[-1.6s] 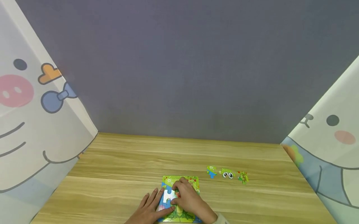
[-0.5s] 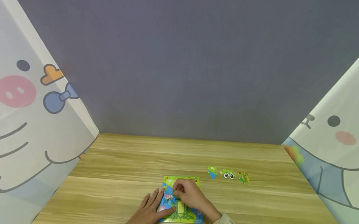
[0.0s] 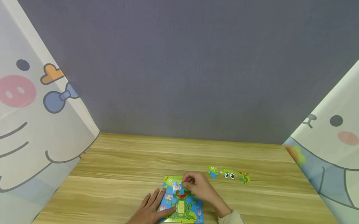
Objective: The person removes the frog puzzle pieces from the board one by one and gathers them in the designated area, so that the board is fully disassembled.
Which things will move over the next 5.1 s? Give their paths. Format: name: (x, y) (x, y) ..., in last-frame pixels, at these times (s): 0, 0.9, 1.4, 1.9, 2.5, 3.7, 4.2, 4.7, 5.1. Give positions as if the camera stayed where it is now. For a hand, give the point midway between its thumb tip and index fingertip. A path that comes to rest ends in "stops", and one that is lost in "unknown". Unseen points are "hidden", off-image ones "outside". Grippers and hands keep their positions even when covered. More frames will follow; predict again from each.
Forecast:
blue puzzle piece with pink lotus flower: (178, 187) (208, 184) (213, 187) stops
right hand: (181, 189) (212, 184) (218, 188) (217, 188) (217, 185) (182, 196) (179, 200) stops

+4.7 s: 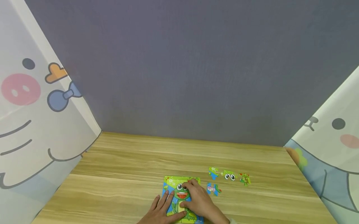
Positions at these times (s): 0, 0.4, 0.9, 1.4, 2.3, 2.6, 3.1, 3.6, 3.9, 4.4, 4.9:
puzzle piece with frog's red mouth: (182, 196) (182, 195) (182, 196) (185, 192) (216, 183) (224, 186) (230, 192) (232, 193) stops
right hand: (179, 201) (178, 201) (182, 194) (186, 189) (219, 180) (228, 182) (232, 189) (235, 190) (235, 191) (233, 187) (215, 184)

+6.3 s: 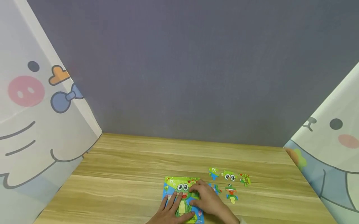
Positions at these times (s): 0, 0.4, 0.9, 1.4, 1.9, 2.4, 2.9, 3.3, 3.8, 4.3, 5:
blue and green puzzle piece with leaf: (194, 197) (194, 196) (195, 194) (194, 195) (195, 193) (210, 190) (227, 190) (242, 192) (249, 196) stops
right hand: (188, 204) (188, 204) (190, 201) (192, 198) (195, 195) (212, 189) (231, 188) (247, 191) (253, 196) (252, 197) (253, 193)

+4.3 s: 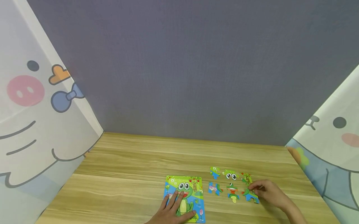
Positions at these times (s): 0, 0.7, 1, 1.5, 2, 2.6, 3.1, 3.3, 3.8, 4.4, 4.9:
corner puzzle piece with lotus bud and lily pad: hidden hidden hidden hidden (169, 211) (169, 211) (168, 211) (168, 211) (168, 211) (169, 209) (180, 198)
right hand: (254, 196) (255, 192) (245, 188) (216, 193) (193, 199) (174, 210) (170, 217) (171, 216) (171, 216) (172, 211) (183, 199)

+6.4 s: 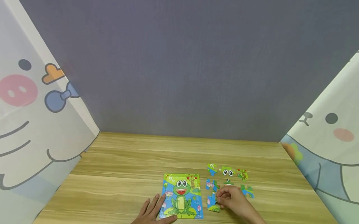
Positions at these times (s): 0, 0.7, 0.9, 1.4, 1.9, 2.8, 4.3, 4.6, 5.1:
puzzle piece with frog's belly and legs: (181, 210) (181, 210) (181, 210) (181, 210) (181, 210) (181, 209) (181, 209) (181, 208) (187, 201)
right hand: (217, 205) (216, 206) (216, 206) (213, 201) (196, 201) (182, 212) (184, 208) (183, 208) (189, 202)

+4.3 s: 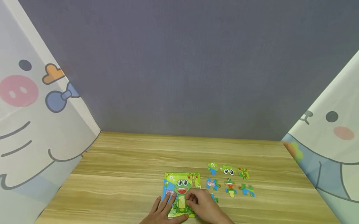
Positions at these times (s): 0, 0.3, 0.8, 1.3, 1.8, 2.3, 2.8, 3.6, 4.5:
puzzle piece with frog's belly and legs: (182, 208) (182, 207) (188, 201) (202, 196) (217, 196) (228, 201) (235, 208) (234, 207) hidden
right hand: (184, 207) (184, 208) (190, 201) (206, 197) (222, 197) (234, 201) (241, 209) (240, 208) (213, 201)

